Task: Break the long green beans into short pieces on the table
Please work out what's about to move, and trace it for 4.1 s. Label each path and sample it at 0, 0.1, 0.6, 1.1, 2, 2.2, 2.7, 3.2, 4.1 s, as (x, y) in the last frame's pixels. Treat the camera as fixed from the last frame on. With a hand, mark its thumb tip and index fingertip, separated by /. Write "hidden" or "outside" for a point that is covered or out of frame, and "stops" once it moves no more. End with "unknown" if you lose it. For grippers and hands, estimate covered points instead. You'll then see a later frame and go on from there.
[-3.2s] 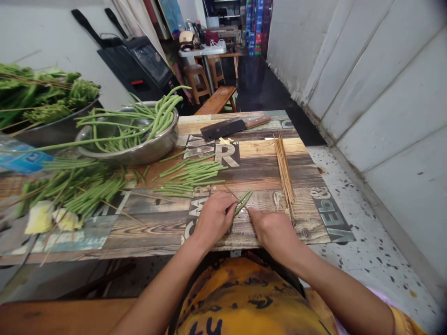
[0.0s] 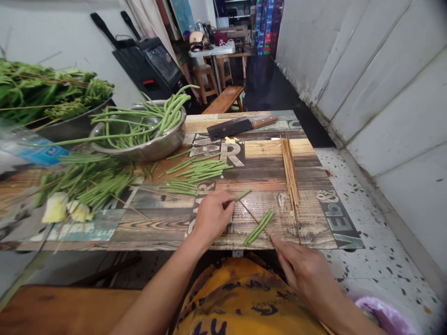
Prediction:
bamboo skewer with green beans: (260, 226) (262, 228) (261, 229) (261, 230) (258, 226) (254, 222) (245, 205) (251, 211) (264, 228)
short green bean piece: (239, 198) (239, 198) (240, 199) (239, 199) (239, 199) (240, 198) (243, 202) (249, 207) (262, 224)
left hand: (232, 202)/(239, 201) (232, 202)/(238, 202) (233, 202)/(237, 202) (233, 202)/(237, 202) (234, 202)/(238, 205) (234, 202)/(238, 205) (236, 203)/(243, 205) (205, 180)/(209, 179) (232, 200)/(235, 200)
right hand: (283, 252)/(270, 237) (284, 254)/(271, 238) (284, 256)/(271, 239) (283, 256)/(271, 240) (280, 251)/(267, 235) (276, 243)/(264, 230) (261, 224)/(253, 217) (269, 232)/(260, 222) (289, 257)/(277, 240)

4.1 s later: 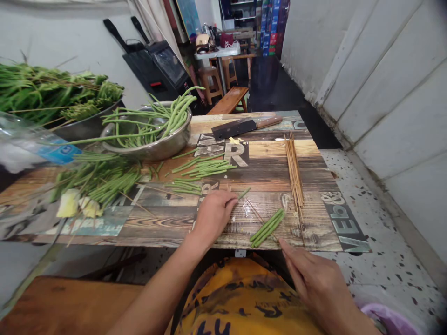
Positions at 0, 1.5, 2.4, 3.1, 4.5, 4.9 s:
bamboo skewer with green beans: (267, 228) (263, 229) (262, 228) (261, 227) (258, 222) (245, 203)
short green bean piece: (265, 224) (262, 225) (260, 224) (258, 224) (256, 220) hidden
right hand: (291, 258)/(280, 241) (287, 258)/(273, 241) (284, 256)/(272, 239) (283, 255)/(271, 239) (278, 245)/(266, 234) (261, 222)/(256, 222)

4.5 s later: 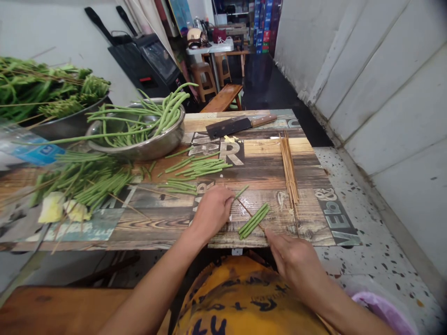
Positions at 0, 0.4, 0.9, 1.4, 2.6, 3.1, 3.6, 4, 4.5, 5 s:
bamboo skewer with green beans: (254, 221) (241, 202) (238, 200) (242, 199) (280, 208) (262, 225) stops
short green bean piece: (236, 196) (237, 197) (235, 197) (239, 195) (278, 203) (259, 221) (256, 222) stops
short green bean piece: hidden hidden hidden hidden (235, 187) (231, 176) stops
left hand: (232, 198)/(235, 204) (232, 198)/(236, 205) (201, 178)/(206, 177) (203, 174)/(205, 175) (239, 198)/(245, 199) (234, 203)/(238, 202) stops
right hand: (274, 242)/(263, 232) (257, 220)/(252, 220) (254, 217)/(249, 213) (259, 218)/(251, 210) (300, 239)/(294, 225) (288, 250)/(275, 237) (286, 254)/(272, 238) stops

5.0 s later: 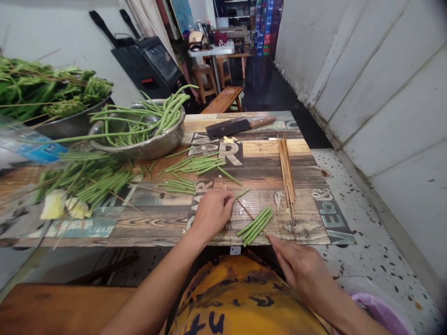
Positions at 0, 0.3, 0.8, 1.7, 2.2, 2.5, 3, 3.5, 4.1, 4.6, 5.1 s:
bamboo skewer with green beans: (256, 225) (256, 224) (254, 222) (245, 207) (267, 216) (261, 222) (260, 228) (257, 228) stops
short green bean piece: (237, 198) (236, 198) (236, 197) (241, 203) (264, 211) (257, 217) (255, 224) stops
short green bean piece: (229, 176) (229, 176) (229, 176) (230, 176) (240, 194) (237, 204) stops
left hand: (232, 199)/(234, 202) (231, 199)/(234, 204) (232, 199)/(234, 204) (225, 179)/(231, 178) (238, 195)/(240, 198) (232, 199)/(235, 196) (235, 206)/(237, 207) stops
right hand: (280, 251)/(267, 236) (280, 249)/(265, 235) (277, 245)/(264, 234) (264, 228)/(256, 219) (291, 246)/(280, 232) (285, 250)/(274, 236) (286, 256)/(273, 241) (283, 254)/(270, 240) (284, 258)/(271, 242) stops

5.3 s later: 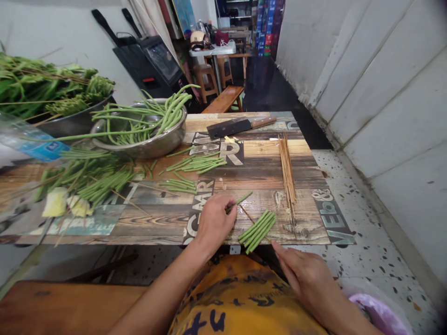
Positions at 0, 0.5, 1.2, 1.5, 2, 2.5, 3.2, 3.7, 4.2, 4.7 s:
bamboo skewer with green beans: (258, 230) (256, 229) (245, 210) (244, 207) (245, 206) (251, 207) (258, 220) (253, 223) stops
short green bean piece: (239, 202) (239, 202) (240, 203) (239, 202) (240, 201) (246, 202) (252, 216) (248, 217) stops
left hand: (234, 206)/(237, 207) (234, 206)/(238, 208) (234, 206)/(240, 208) (178, 183)/(184, 179) (181, 189)/(185, 193) (200, 188)/(203, 188) (227, 200)/(229, 198) (229, 202)/(232, 203) stops
right hand: (283, 258)/(270, 244) (281, 255)/(268, 240) (263, 227)/(256, 222) (264, 225)/(255, 219) (265, 223)/(256, 217) (272, 231)/(262, 220) (284, 249)/(270, 235) (279, 248)/(267, 236) stops

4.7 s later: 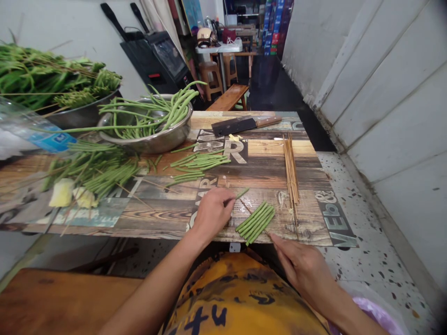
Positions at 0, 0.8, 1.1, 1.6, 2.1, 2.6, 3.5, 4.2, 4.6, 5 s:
bamboo skewer with green beans: (256, 221) (254, 219) (252, 216) (241, 201) (242, 201) (242, 199) (243, 200) (244, 199) (248, 201) (254, 220)
short green bean piece: (237, 197) (237, 197) (237, 196) (234, 195) (237, 195) (237, 195) (238, 194) (238, 194) (243, 195) (248, 212)
left hand: (233, 200)/(238, 201) (234, 200)/(239, 203) (234, 199)/(240, 203) (223, 192)/(233, 192) (175, 180)/(180, 180) (224, 207)/(227, 205) (232, 214)/(234, 210) (202, 190)/(205, 190) (193, 184)/(196, 185) (237, 195)/(239, 196)
right hand: (281, 249)/(268, 235) (278, 244)/(266, 231) (274, 237)/(263, 231) (261, 218)/(254, 215) (263, 218)/(254, 213) (261, 218)/(254, 210) (261, 219)/(255, 211) (262, 218)/(256, 210) (268, 222)/(260, 214) (281, 249)/(269, 234)

